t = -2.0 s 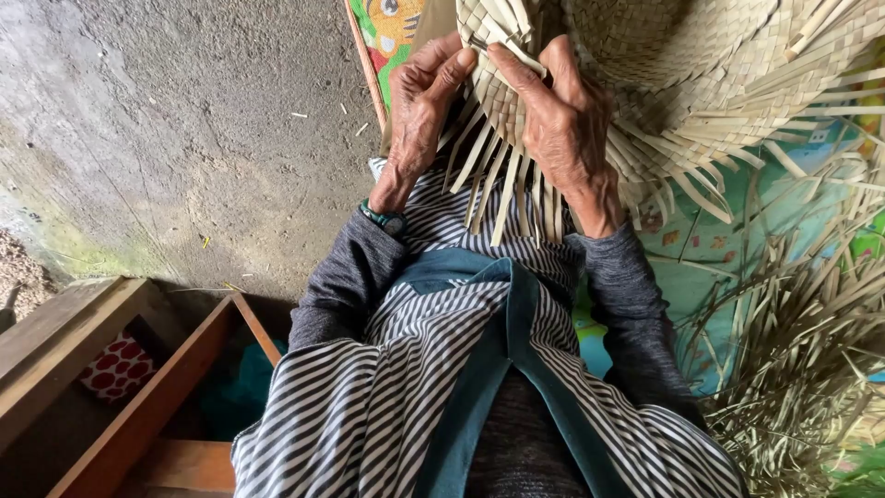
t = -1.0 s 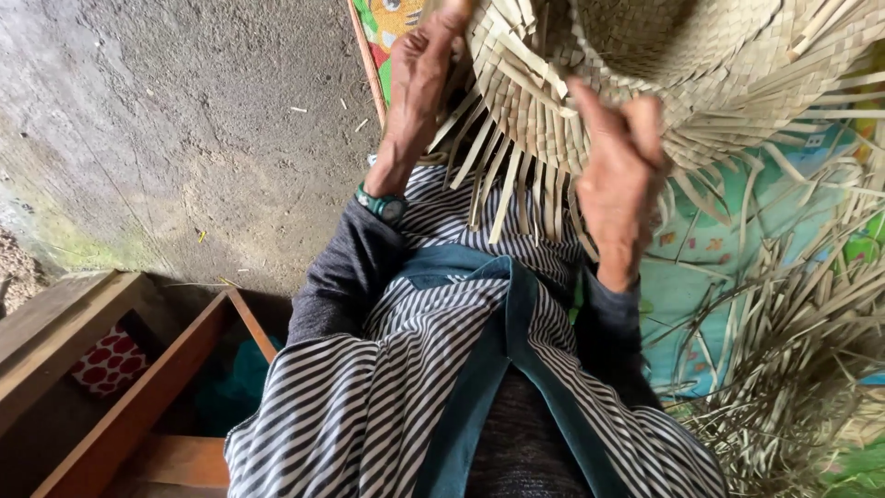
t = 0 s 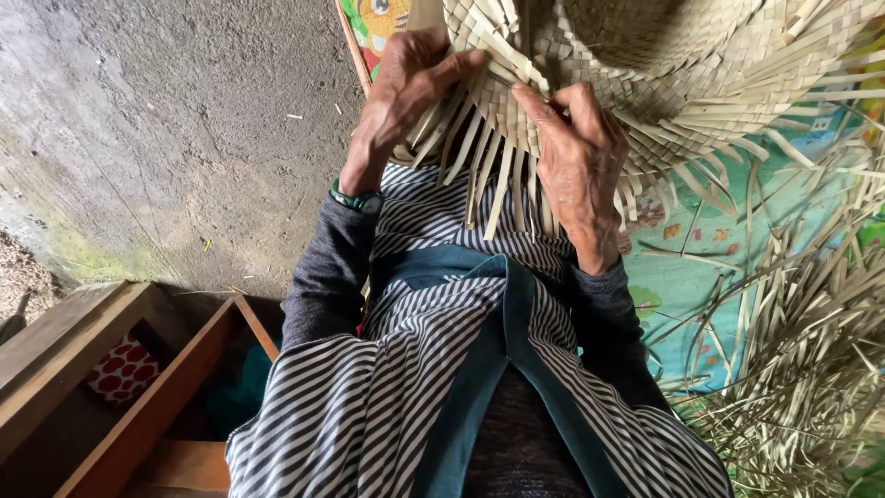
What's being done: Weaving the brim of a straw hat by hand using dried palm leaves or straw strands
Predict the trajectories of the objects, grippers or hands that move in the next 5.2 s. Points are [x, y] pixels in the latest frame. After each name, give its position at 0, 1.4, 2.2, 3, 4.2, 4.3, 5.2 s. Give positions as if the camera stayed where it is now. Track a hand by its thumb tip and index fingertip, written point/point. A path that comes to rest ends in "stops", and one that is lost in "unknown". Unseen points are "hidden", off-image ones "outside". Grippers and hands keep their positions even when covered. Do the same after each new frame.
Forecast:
small red-handled metal weaving tool: [509, 84] [499, 81] [492, 78] [490, 75] [487, 82] [483, 77] [493, 76]
left hand: [479, 60]/[442, 85] [470, 69]/[446, 80] [457, 71]/[446, 91] [456, 71]/[453, 86] [455, 72]/[473, 50] [448, 79]/[427, 96] [364, 47]/[373, 24]
right hand: [542, 99]/[520, 85] [523, 98]/[507, 79] [520, 92]/[496, 80] [508, 79]/[499, 78] [500, 84]/[496, 77] [500, 80]/[493, 77] [502, 78]/[503, 75]

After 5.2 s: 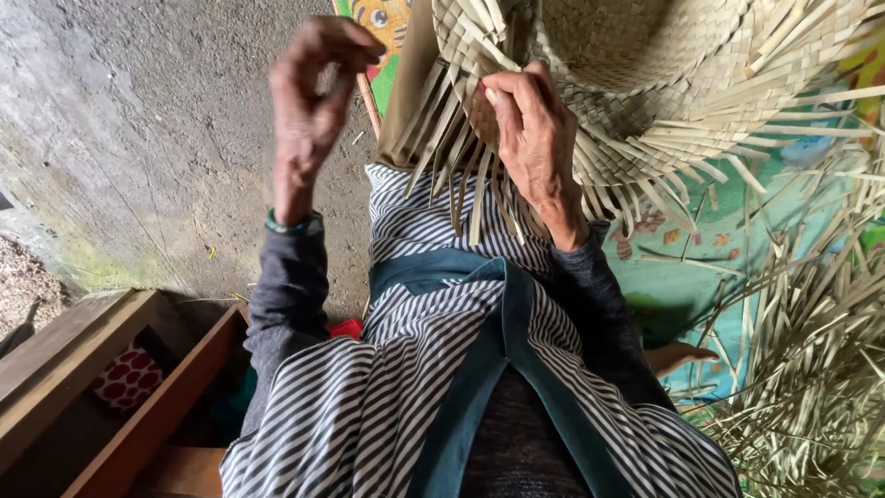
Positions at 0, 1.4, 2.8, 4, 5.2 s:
woven straw hat: [636, 66] [639, 61] [637, 67] [609, 29] [612, 29]
small red-handled metal weaving tool: [483, 86] [481, 83] [479, 86] [432, 56] [428, 40]
left hand: [358, 60]/[365, 39] [433, 65]/[433, 65] [450, 56]/[429, 67] [418, 49]/[413, 62] [399, 9]/[414, 17]
right hand: [492, 87]/[492, 84] [493, 87]/[491, 79] [490, 89]/[491, 83] [441, 70]/[437, 50] [440, 58]/[432, 18]

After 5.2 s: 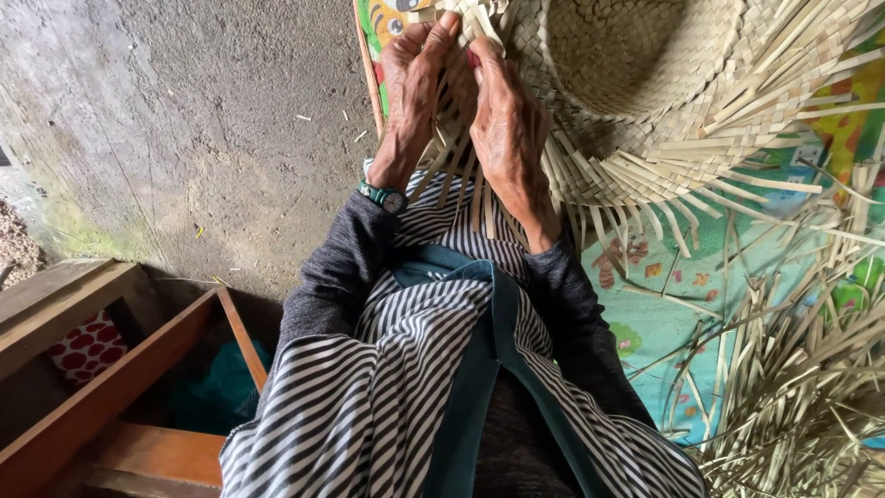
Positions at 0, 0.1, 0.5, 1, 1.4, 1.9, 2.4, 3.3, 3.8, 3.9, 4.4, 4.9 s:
woven straw hat: [642, 75] [642, 74] [642, 74] [642, 75] [646, 73] [644, 74] [645, 74] [662, 85] stops
small red-handled metal weaving tool: [472, 57] [472, 59] [472, 54] [482, 64] [496, 79] [505, 96] [510, 107] [535, 101] [509, 86] stops
left hand: [448, 24]/[459, 34] [446, 22]/[459, 34] [450, 23]/[460, 39] [450, 23]/[453, 48] [455, 24]/[461, 41] [453, 26]/[459, 25] [455, 27]/[458, 23] [463, 27]/[448, 60] [477, 53]/[467, 71] [477, 59]/[455, 73] [480, 67]/[443, 64] [483, 63]/[441, 72]
right hand: [479, 75]/[480, 37] [480, 79]/[479, 40] [488, 100]/[480, 45] [502, 108]/[490, 63] [517, 121]/[508, 84] [528, 149]/[514, 100] [532, 162]/[518, 111] [542, 116]/[547, 85] [539, 120]/[523, 89] [539, 123]/[521, 88] [544, 123]/[525, 91] [526, 112]/[518, 80]

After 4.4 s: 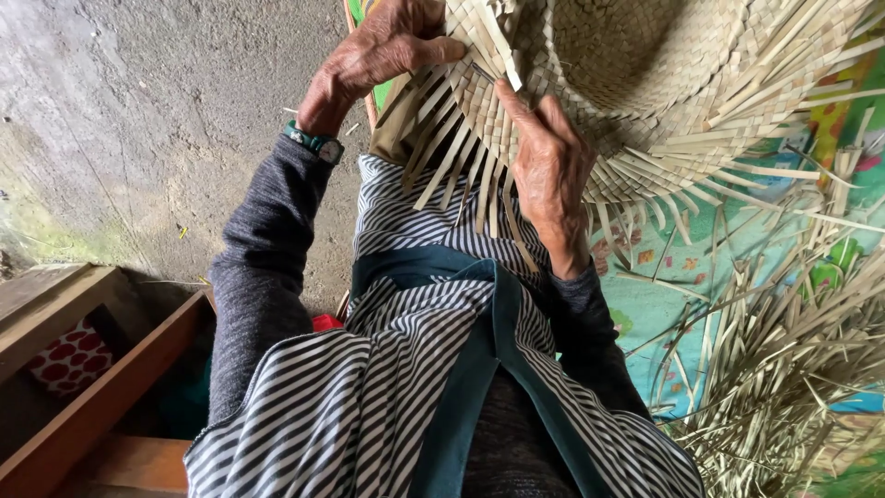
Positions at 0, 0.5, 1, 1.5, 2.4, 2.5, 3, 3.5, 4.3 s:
left hand: [459, 59]/[421, 56] [462, 54]/[420, 65] [447, 46]/[444, 58] [449, 50]/[451, 60] [452, 50]/[446, 62] [453, 51]/[442, 65] [429, 84]/[428, 95] [365, 17]/[366, 0] [444, 80]/[443, 71]
right hand: [526, 114]/[505, 82] [508, 104]/[498, 71] [512, 106]/[495, 73] [513, 96]/[498, 68] [502, 94]/[497, 70] [499, 95]/[492, 73] [488, 92]/[480, 67] [494, 91]/[489, 71] [506, 93]/[502, 72]

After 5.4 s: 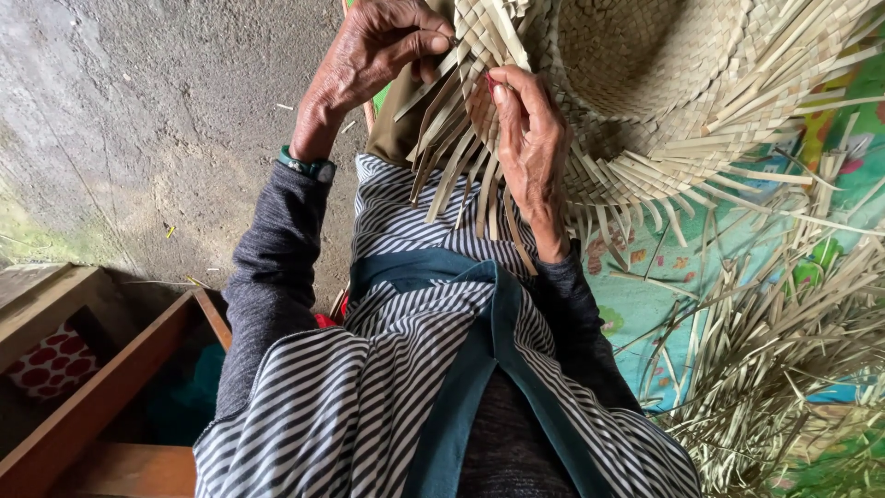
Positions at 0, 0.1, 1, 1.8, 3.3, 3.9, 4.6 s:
small red-handled metal weaving tool: [489, 80] [490, 81] [488, 83] [488, 83] [481, 80] [518, 123] [505, 101]
left hand: [443, 48]/[450, 46] [446, 49]/[449, 47] [445, 47]/[451, 42] [439, 41]/[432, 13] [459, 57]/[459, 47] [454, 49]/[453, 44] [456, 87]/[450, 89]
right hand: [498, 92]/[495, 75] [499, 91]/[496, 74] [496, 94]/[494, 77] [492, 99]/[492, 67] [504, 128]/[488, 83] [542, 174]/[527, 130] [529, 129]/[521, 105]

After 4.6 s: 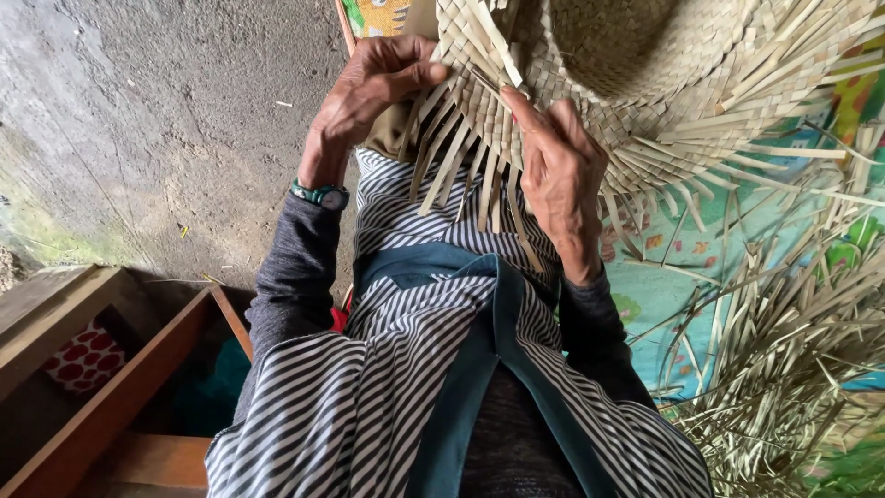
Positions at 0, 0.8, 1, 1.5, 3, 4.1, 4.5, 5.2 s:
small red-handled metal weaving tool: [495, 87] [490, 91] [489, 90] [490, 88] [478, 79] [475, 84] [482, 87] [485, 86]
left hand: [441, 75]/[435, 77] [458, 74]/[441, 85] [458, 72]/[437, 90] [458, 77]/[434, 52] [444, 67]/[446, 81] [415, 88]/[428, 58] [401, 79]/[400, 70] [440, 62]/[439, 58]
right hand: [523, 115]/[511, 90] [524, 120]/[501, 93] [524, 115]/[501, 92] [516, 105]/[500, 91] [518, 104]/[485, 77] [484, 90]/[481, 76] [493, 95]/[489, 80] [492, 96]/[490, 80]

